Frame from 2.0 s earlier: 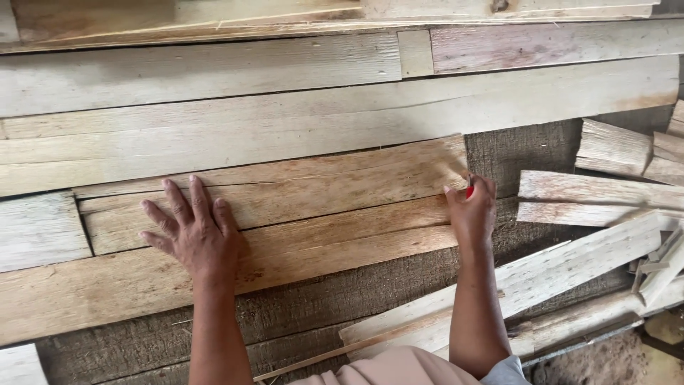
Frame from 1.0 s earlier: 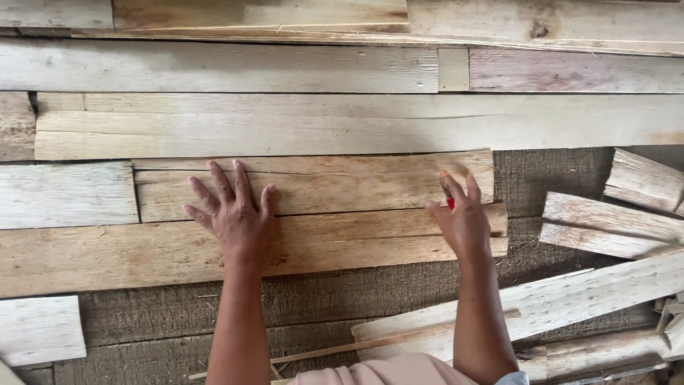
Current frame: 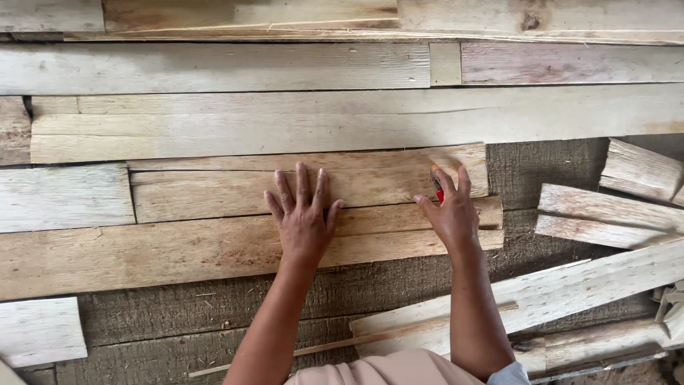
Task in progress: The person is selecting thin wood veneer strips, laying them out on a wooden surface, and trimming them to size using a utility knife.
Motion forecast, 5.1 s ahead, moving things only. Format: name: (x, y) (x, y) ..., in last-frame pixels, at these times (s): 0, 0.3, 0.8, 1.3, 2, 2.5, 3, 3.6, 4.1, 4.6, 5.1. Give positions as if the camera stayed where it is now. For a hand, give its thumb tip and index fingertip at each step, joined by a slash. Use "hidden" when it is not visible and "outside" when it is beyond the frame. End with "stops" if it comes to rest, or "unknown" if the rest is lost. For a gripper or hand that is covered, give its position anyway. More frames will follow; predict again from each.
red utility knife: (439, 195) (443, 214) (458, 249) (467, 245) (470, 240) (502, 183) (554, 220) (427, 266) (332, 272) (324, 282) (330, 313)
tan split veneer strip: (310, 183) (310, 183) (310, 183) (310, 183) (310, 183) (313, 178) (354, 180) (232, 311) (276, 308) (270, 324) (262, 316)
left hand: (341, 202)/(323, 169) (341, 202)/(323, 169) (339, 200)/(323, 169) (339, 200)/(322, 169) (338, 199)/(321, 167) (340, 197)/(323, 164) (296, 242)/(274, 235) (204, 340)/(219, 321) (225, 360)/(235, 363) (122, 353)/(98, 329) (137, 340)/(109, 318)
right hand: (415, 197)/(435, 170) (435, 210)/(444, 192) (450, 245)/(477, 218) (450, 239)/(479, 214) (453, 236)/(481, 210) (484, 181)/(494, 179) (556, 190)/(560, 182) (405, 270)/(404, 251) (326, 289)/(326, 277) (316, 300)/(317, 287) (321, 320)/(327, 313)

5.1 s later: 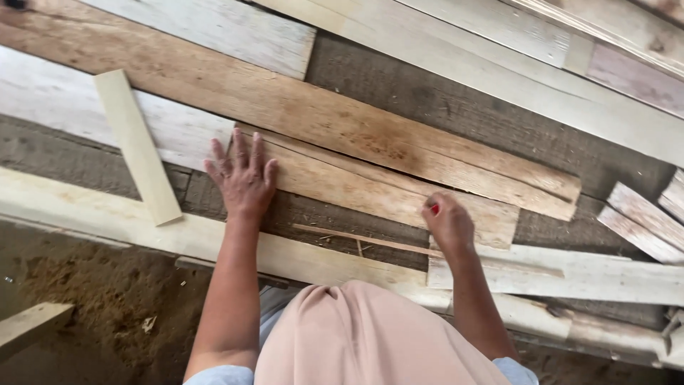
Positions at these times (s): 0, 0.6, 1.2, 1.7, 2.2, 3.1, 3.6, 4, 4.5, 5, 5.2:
red utility knife: (434, 210) (446, 229) (446, 224) (498, 225) (507, 222) (431, 233) (428, 224) (439, 220) (441, 216) (445, 232) (456, 233)
tan split veneer strip: (374, 190) (365, 186) (359, 193) (359, 192) (360, 192) (362, 196) (363, 193) (372, 191) (375, 188) (382, 189) (383, 187)
left hand: (275, 163)/(258, 136) (275, 160)/(258, 134) (329, 176)/(320, 147) (327, 176)/(319, 147) (328, 176)/(321, 148) (323, 178)/(316, 149) (279, 185)/(275, 161) (236, 198)/(227, 177) (235, 200)/(225, 173) (224, 194)/(226, 169) (219, 193)/(223, 167)
right hand: (424, 212)/(429, 209) (433, 237)/(443, 217) (431, 231)/(441, 208) (476, 221)/(500, 210) (482, 218)/(510, 211) (409, 244)/(421, 208) (413, 234)/(416, 208) (419, 233)/(422, 199) (423, 227)/(429, 201) (425, 229)/(427, 225) (440, 220)/(435, 217)

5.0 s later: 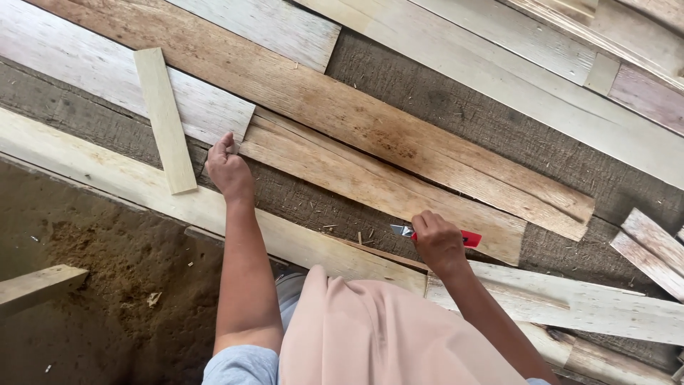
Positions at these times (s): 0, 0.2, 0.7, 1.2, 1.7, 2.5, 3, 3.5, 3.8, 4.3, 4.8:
red utility knife: (438, 235) (448, 237) (453, 187) (424, 222) (419, 222) (417, 215) (446, 192) (438, 189) stops
tan split veneer strip: (383, 186) (384, 184) (387, 186) (381, 182) (376, 185) (400, 58) (255, 52) (366, 177) (373, 189) (371, 186) (370, 182)
left hand: (230, 158)/(236, 135) (225, 155)/(233, 132) (223, 143)/(225, 128) (247, 151)/(242, 133) (359, 180)/(359, 153) (349, 107)/(348, 79) (276, 117)/(308, 103) (315, 154)/(324, 167) (237, 138)/(237, 135) (229, 142)/(233, 123) (214, 145)/(234, 130)
right hand: (419, 230)/(421, 225) (434, 222)/(430, 218) (442, 193)/(441, 185) (405, 224)/(412, 199) (402, 221)/(407, 203) (393, 202)/(412, 180) (424, 195)/(427, 187) (424, 192)/(423, 185) (422, 197)/(421, 191) stops

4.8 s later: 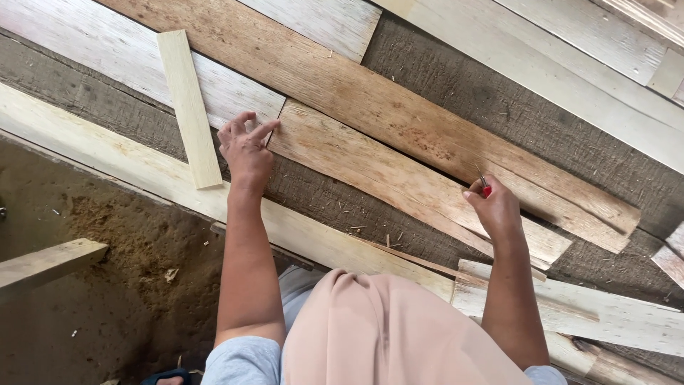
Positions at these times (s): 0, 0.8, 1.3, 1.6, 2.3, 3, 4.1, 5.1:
red utility knife: (485, 190) (480, 189) (474, 199) (450, 238) (451, 244) (498, 222) (458, 225) (514, 311)
tan split veneer strip: (415, 185) (424, 185) (429, 187) (441, 188) (456, 191) (451, 193) (444, 226) (444, 226)
pale whitish veneer strip: (586, 319) (586, 319) (586, 319) (586, 319) (586, 319) (586, 319) (586, 319) (601, 325)
left hand: (260, 144)/(279, 129) (290, 142)/(276, 130) (291, 145)/(277, 130) (290, 144)/(285, 112) (318, 130)/(302, 101) (318, 129)/(300, 103) (359, 155)/(371, 140) (419, 247)/(423, 240)
right hand: (464, 198)/(469, 194) (461, 198)/(465, 194) (465, 200)/(475, 193) (430, 232)/(443, 207) (438, 238)/(440, 214) (495, 224)/(498, 207) (454, 225)/(451, 215) (499, 292)/(502, 277)

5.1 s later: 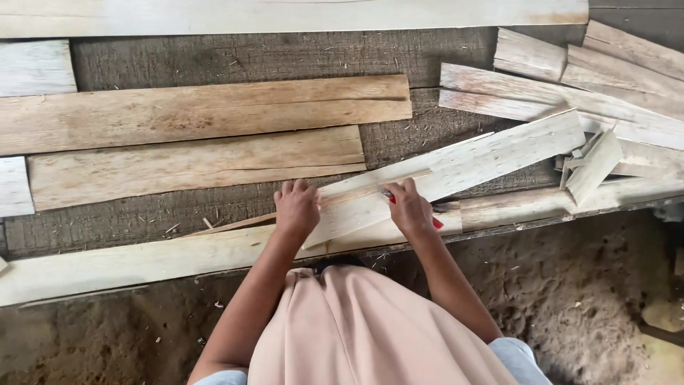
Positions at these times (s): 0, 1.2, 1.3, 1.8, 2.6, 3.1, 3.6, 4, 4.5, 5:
red utility knife: (410, 209) (426, 174) (434, 173) (443, 145) (430, 174) (436, 178) (404, 160) (390, 154) stops
pale whitish veneer strip: (445, 175) (446, 177) (447, 176) (448, 155) (327, 153) (331, 140) (335, 103) (312, 91) (307, 93) (305, 97)
long thin wood sliver: (310, 205) (343, 211) (346, 209) (324, 227) stops
left hand: (314, 206)/(314, 198) (308, 218)/(318, 213) (306, 218)/(318, 212) (307, 213)/(322, 214) (277, 157)/(281, 159) (251, 158)/(257, 161) (267, 124)/(273, 125) (255, 120)/(254, 117) (255, 125)/(252, 124) (254, 121)/(261, 127)
right hand: (391, 201)/(387, 188) (416, 179)/(401, 162) (424, 178)/(407, 156) (437, 149)/(436, 139) (417, 184)/(419, 161) (413, 177)/(418, 170) (410, 124)/(408, 133) (397, 116)/(395, 127) (393, 115)/(390, 126) (391, 114)/(388, 122)

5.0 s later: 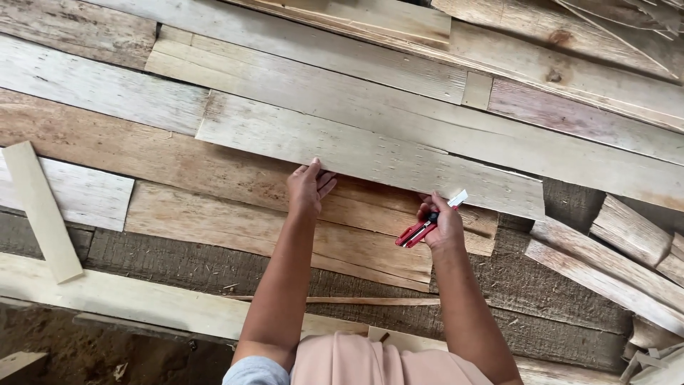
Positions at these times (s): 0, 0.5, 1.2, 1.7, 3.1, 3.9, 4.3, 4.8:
red utility knife: (427, 224) (428, 220) (429, 221) (434, 224) (460, 176) (409, 126) (438, 155) (418, 257)
pale whitish veneer strip: (369, 157) (370, 156) (373, 154) (367, 149) (363, 144) (371, 142) (393, 165) (376, 288)
left hand: (313, 160)/(316, 166) (316, 162)/(312, 169) (317, 168)/(313, 165) (314, 167)/(311, 164) (316, 161)/(308, 157) (331, 153)/(310, 146) (289, 157)/(284, 155) (328, 182)/(320, 159)
right hand: (437, 192)/(432, 198) (436, 192)/(432, 196) (438, 191)/(429, 195) (441, 195)/(438, 200) (448, 175)/(455, 166) (405, 132)/(410, 125) (432, 162)/(431, 151) (411, 264)/(410, 264)

